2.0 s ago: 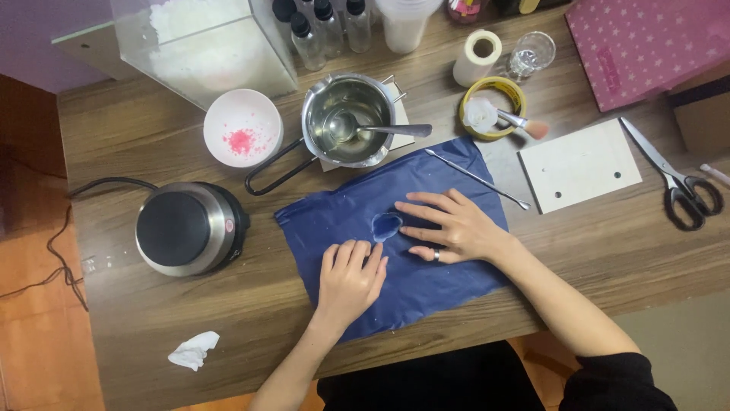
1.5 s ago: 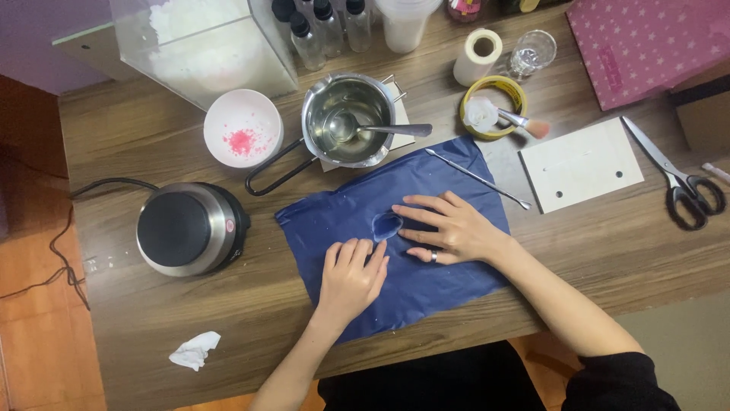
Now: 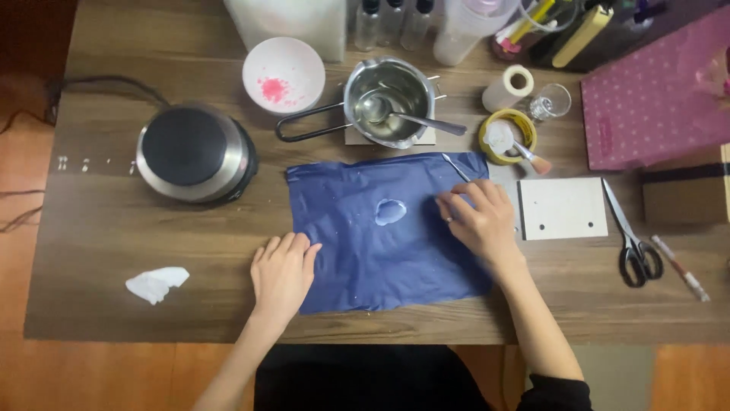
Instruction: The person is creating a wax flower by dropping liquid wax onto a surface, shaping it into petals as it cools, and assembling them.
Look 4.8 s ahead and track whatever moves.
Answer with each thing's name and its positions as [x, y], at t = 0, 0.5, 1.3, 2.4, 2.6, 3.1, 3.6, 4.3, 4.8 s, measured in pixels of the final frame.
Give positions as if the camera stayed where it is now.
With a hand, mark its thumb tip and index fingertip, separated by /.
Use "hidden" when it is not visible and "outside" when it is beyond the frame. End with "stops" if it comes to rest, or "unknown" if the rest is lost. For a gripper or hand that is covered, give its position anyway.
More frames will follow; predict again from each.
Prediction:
thin metal spatula tool: [470, 183] [474, 184] [441, 238] [445, 241] [444, 240] [439, 249] [433, 252] [420, 260] [415, 262]
left hand: [320, 247]/[304, 259] [315, 255]/[295, 258] [324, 275]/[302, 221] [328, 227]/[336, 225] [333, 225]/[346, 224] [337, 245]/[350, 236] [339, 252]/[348, 237] [341, 269]/[346, 255] [344, 270]/[351, 253]
right hand: [448, 210]/[446, 200] [477, 184]/[483, 186] [425, 238]/[419, 231] [438, 238]/[416, 232] [438, 240]/[416, 232] [431, 246]/[417, 238] [421, 250]/[413, 243] [415, 257]/[408, 248] [409, 259]/[404, 250]

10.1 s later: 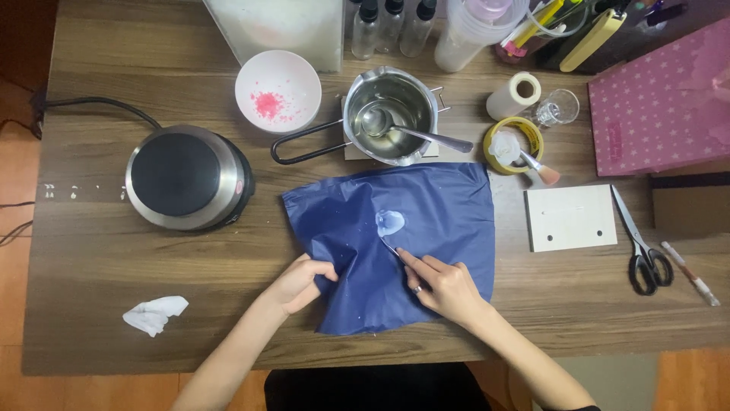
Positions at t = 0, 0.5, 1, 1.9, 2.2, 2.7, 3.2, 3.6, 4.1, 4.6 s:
thin metal spatula tool: [417, 275] [417, 276] [466, 233] [462, 214] stops
left hand: [335, 281]/[341, 258] [333, 286]/[340, 263] [373, 261]/[354, 236] [357, 255]/[343, 248] [358, 259]/[345, 251] [367, 253]/[353, 242] [377, 251]/[359, 241] [374, 253]/[355, 244] [370, 257]/[354, 250] [375, 257]/[359, 249]
right hand: [411, 269]/[402, 258] [410, 269]/[399, 256] [457, 228]/[453, 217] [384, 234]/[386, 229] [384, 232]/[385, 229] [383, 236]/[386, 230] [389, 232]/[393, 231] stops

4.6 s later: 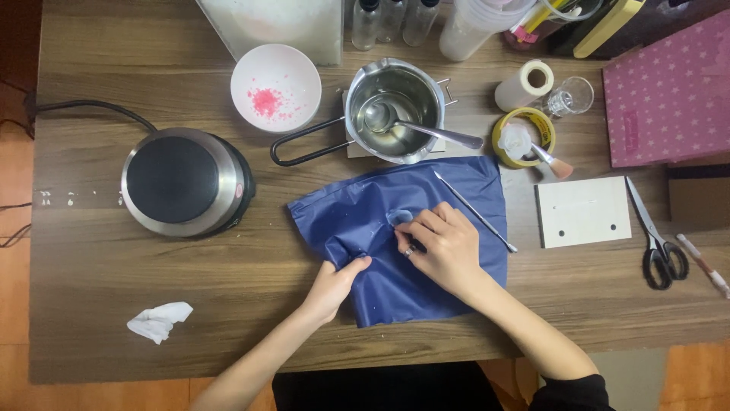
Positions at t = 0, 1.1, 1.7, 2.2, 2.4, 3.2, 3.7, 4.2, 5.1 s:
thin metal spatula tool: [474, 211] [474, 211] [468, 228] [427, 295] [420, 297] [409, 302] [403, 305] [400, 302] [398, 299]
left hand: [383, 256]/[366, 247] [373, 263]/[361, 251] [370, 257]/[351, 243] [362, 259]/[357, 238] [360, 263]/[360, 253] [384, 272]/[381, 244] [382, 274]/[382, 247] stops
right hand: [401, 230]/[402, 230] [402, 236]/[407, 226] [466, 228]/[472, 224] [420, 290]/[411, 266] [411, 288]/[405, 265] [403, 291]/[398, 263] [399, 293]/[395, 263] [397, 290]/[394, 260] [394, 282]/[392, 259]

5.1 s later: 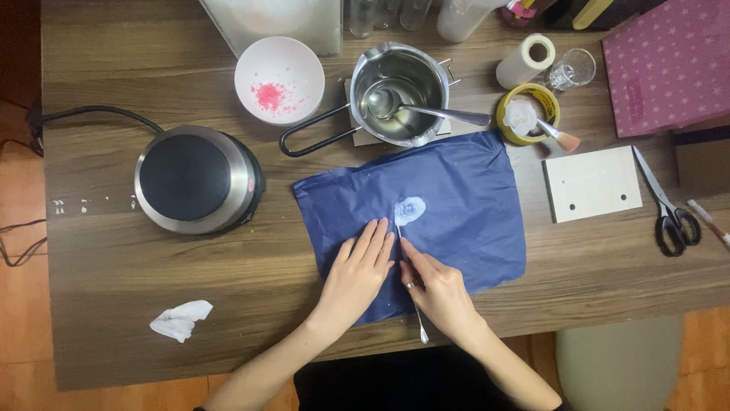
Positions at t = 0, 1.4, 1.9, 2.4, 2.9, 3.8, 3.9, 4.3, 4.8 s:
right hand: [405, 266]/[401, 243] [405, 260]/[401, 239] [405, 267]/[407, 252] [406, 271]/[406, 261] [403, 272]/[399, 250] [413, 274]/[407, 247] stops

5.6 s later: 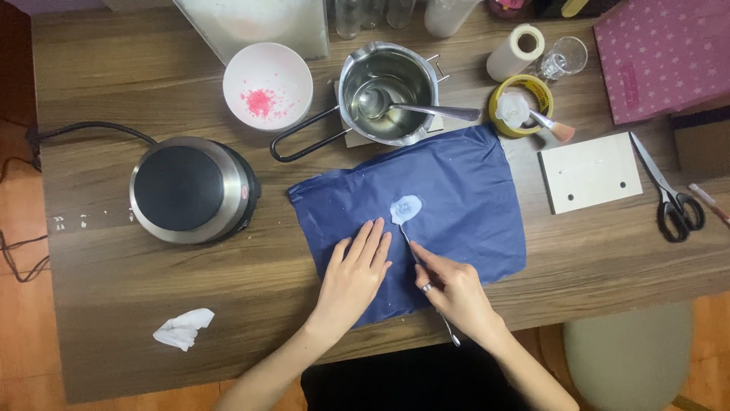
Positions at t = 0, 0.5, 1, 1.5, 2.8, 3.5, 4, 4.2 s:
thin metal spatula tool: [429, 283] [431, 282] [430, 278] [427, 275] [421, 271] [420, 271] stops
right hand: [419, 270]/[410, 246] [424, 267]/[415, 245] [419, 265]/[410, 244] [414, 261]/[406, 242] [412, 253]/[406, 242] stops

